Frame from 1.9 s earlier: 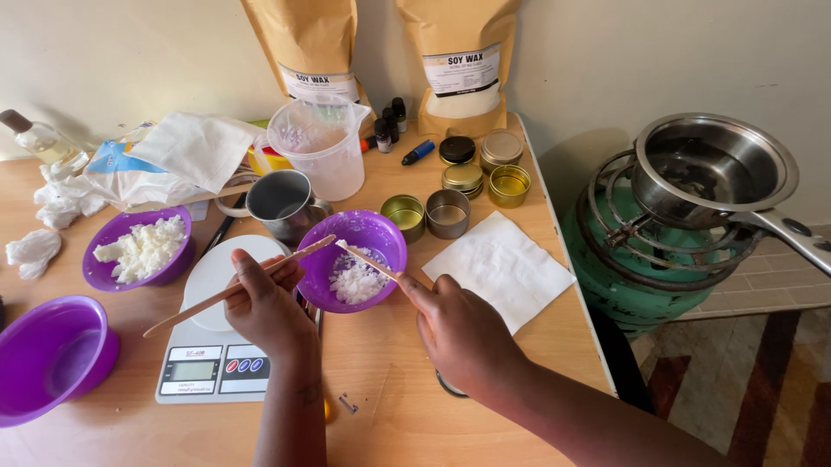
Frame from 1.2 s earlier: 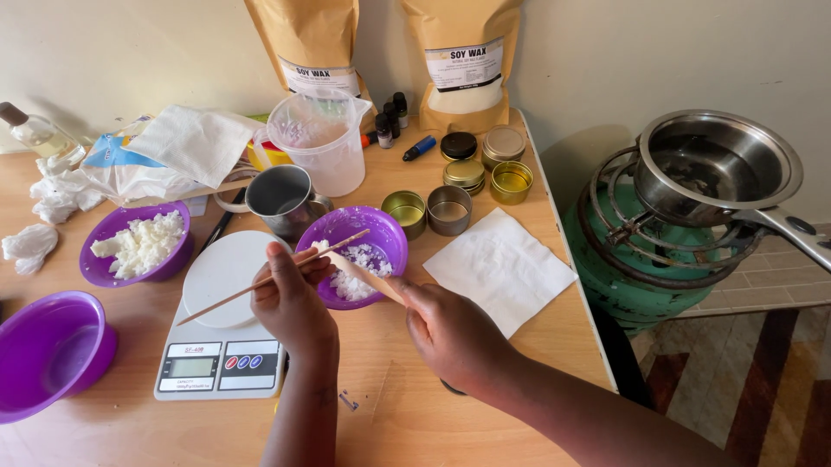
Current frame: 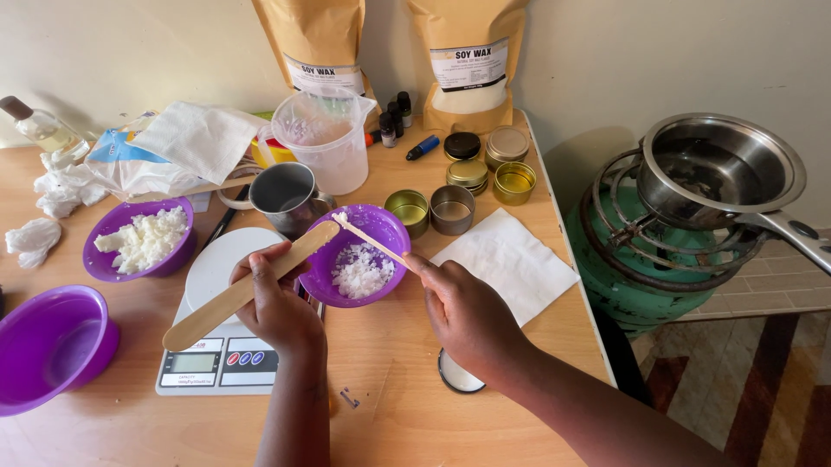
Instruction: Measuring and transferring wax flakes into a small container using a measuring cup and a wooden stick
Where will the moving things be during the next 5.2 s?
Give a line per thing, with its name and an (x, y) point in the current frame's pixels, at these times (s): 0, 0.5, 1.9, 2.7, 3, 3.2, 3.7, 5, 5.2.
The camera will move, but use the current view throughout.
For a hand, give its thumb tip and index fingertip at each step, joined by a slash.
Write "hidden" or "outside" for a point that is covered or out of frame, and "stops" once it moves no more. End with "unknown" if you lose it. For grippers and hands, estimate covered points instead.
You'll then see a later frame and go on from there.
wooden craft stick: (252, 285) (255, 295) (288, 277) (286, 279) (289, 277) (290, 277) (277, 284) (282, 277) (266, 279)
wooden craft stick: (387, 250) (400, 256) (396, 264) (408, 253) (405, 255) (403, 258) (405, 254) (399, 261) (390, 256)
left hand: (252, 259)/(266, 261) (252, 264)/(282, 277) (304, 236)/(311, 262) (296, 241)/(312, 268) (299, 240)/(316, 264) (301, 239)/(317, 259) (283, 245)/(304, 263) (288, 240)/(303, 261) (273, 239)/(290, 258)
right hand: (435, 288)/(408, 253) (425, 283)/(426, 257) (419, 297)/(433, 280) (424, 282)/(432, 276) (420, 283)/(430, 275) (421, 287)/(430, 282) (427, 284)/(434, 285) (436, 282)/(444, 320) (435, 285)/(436, 322)

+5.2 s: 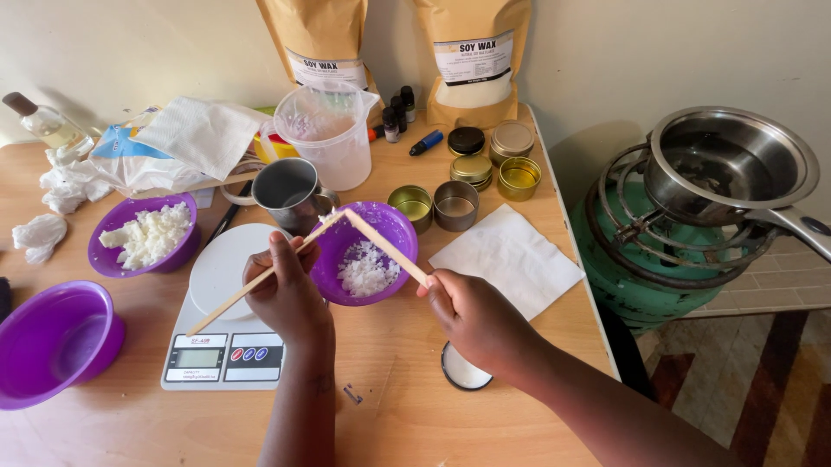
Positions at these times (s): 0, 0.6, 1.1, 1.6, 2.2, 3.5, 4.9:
wooden craft stick: (266, 274) (270, 272) (281, 278) (268, 284) (363, 304) (533, 259) (514, 273)
wooden craft stick: (391, 252) (395, 229) (388, 255) (399, 266) (416, 243) (405, 246) (405, 246)
small black tin of wax: (467, 365) (467, 365) (467, 365) (467, 365) (467, 365) (475, 338) (473, 341)
left hand: (273, 234)/(291, 253) (276, 241)/(293, 259) (281, 244)/(308, 260) (259, 253)/(286, 267) (307, 263)/(401, 302) (469, 382)/(479, 310) (472, 377)/(469, 323)
right hand: (436, 281)/(437, 318) (435, 265)/(421, 287) (432, 285)/(404, 251) (412, 295)/(404, 257) (479, 223)/(485, 192) (568, 212)/(536, 237) (537, 238)/(516, 263)

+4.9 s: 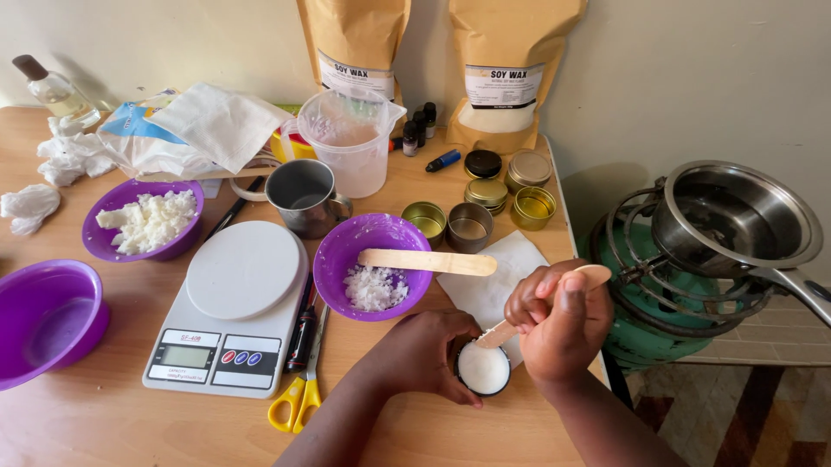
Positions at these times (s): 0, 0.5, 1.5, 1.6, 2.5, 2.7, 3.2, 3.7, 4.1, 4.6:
wooden craft stick: (543, 306) (528, 307) (518, 290) (516, 291) (536, 322) (549, 312) (532, 313) (535, 288) (522, 290) (511, 292)
right hand: (572, 274)/(544, 296) (552, 275)/(531, 292) (544, 224)/(527, 254) (541, 224)/(526, 253) (544, 301)/(525, 311) (576, 281)/(548, 300) (547, 285)/(524, 301) (564, 235)/(541, 264) (547, 227)/(529, 257) (530, 224)/(520, 251)

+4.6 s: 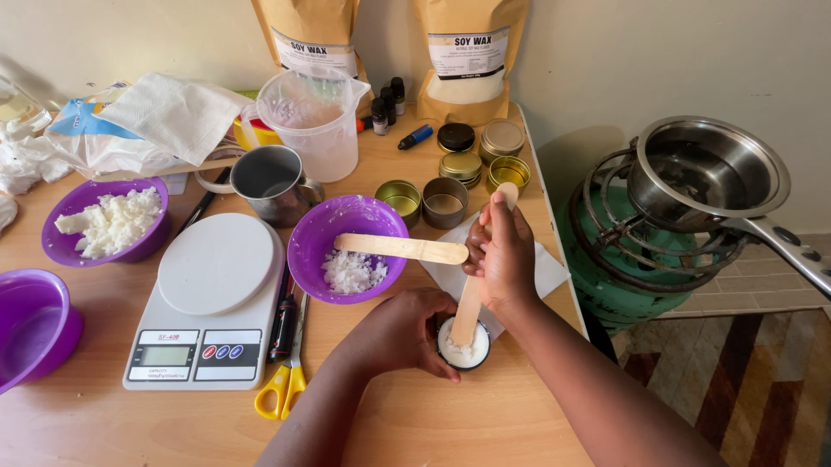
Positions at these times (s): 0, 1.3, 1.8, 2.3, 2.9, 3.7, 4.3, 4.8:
wooden craft stick: (483, 265) (510, 267) (479, 260) (513, 267) (519, 268) (494, 256) stops
left hand: (456, 384)/(456, 330) (456, 378)/(453, 317) (453, 382)/(456, 323) (458, 384)/(464, 316) (459, 374)/(458, 321) (445, 376)/(462, 313) (415, 281)/(400, 281) (420, 279)/(411, 253)
right hand: (497, 195)/(489, 223) (549, 221)/(520, 244) (500, 190)/(483, 218) (543, 207)/(516, 238) (550, 225)/(522, 251) (524, 194)/(504, 226) stops

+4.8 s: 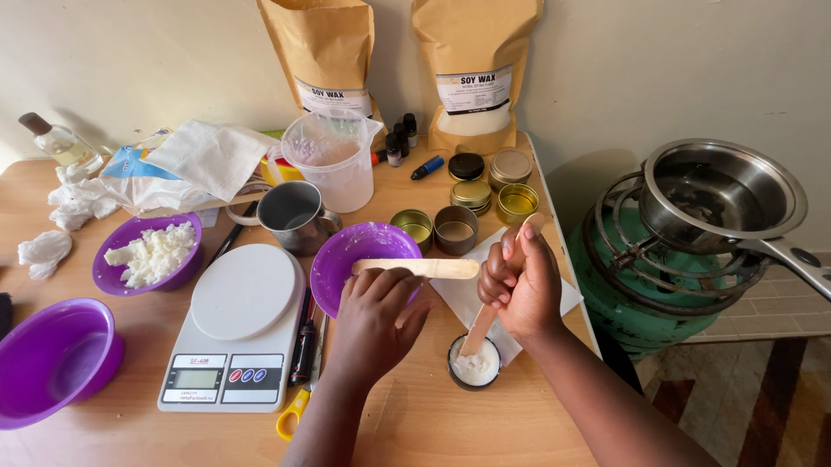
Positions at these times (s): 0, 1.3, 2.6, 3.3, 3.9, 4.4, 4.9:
wooden craft stick: (501, 285) (505, 285) (505, 285) (505, 284) (533, 290) (518, 301) (508, 275)
wooden craft stick: (415, 269) (414, 275) (392, 248) (357, 243) stops
purple bowl with fine wax flakes: (367, 271) (367, 271) (354, 273) (349, 275) stops
left hand: (431, 305)/(422, 280) (429, 288)/(416, 274) (391, 309)/(383, 318) (423, 305)/(405, 290) (480, 399)/(477, 336) (477, 393)/(475, 326) (469, 391)/(477, 337)
right hand: (528, 225)/(508, 253) (530, 226)/(512, 252) (530, 226)/(514, 256) (529, 226)/(512, 257) (569, 247)/(540, 275) (538, 275)/(517, 293) (530, 218)/(513, 248)

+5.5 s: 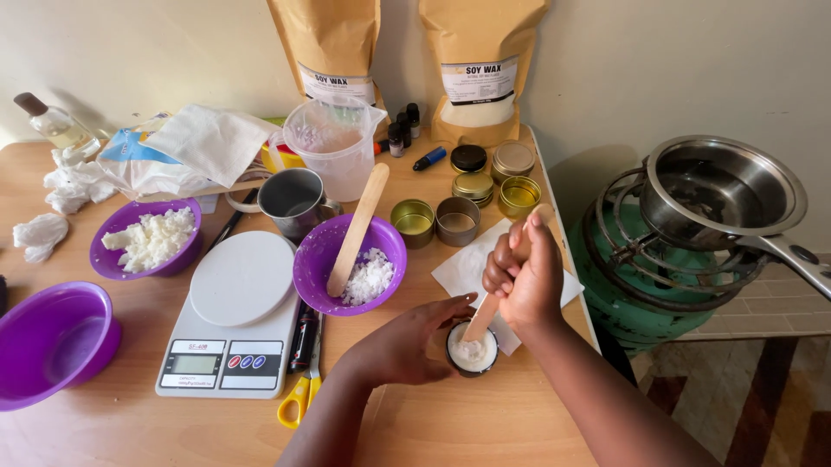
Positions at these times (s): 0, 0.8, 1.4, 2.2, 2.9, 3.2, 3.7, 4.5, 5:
wooden craft stick: (506, 274) (523, 291) (502, 273) (523, 294) (538, 278) (534, 281) (532, 290) (518, 290) (500, 273)
left hand: (457, 376)/(473, 301) (466, 387)/(470, 326) (462, 395)/(478, 334) (466, 395)/(469, 329) (478, 415)/(478, 323) (487, 416)/(472, 326) (484, 408)/(470, 301) (463, 389)/(463, 333) (466, 391)/(461, 341)
right hand: (534, 216)/(516, 246) (548, 260)/(525, 281) (528, 216)/(508, 243) (550, 252)/(525, 282) (579, 228)/(550, 255) (572, 235)/(544, 261) (575, 258)/(541, 279) (543, 252)/(521, 275) (518, 216)/(503, 245)

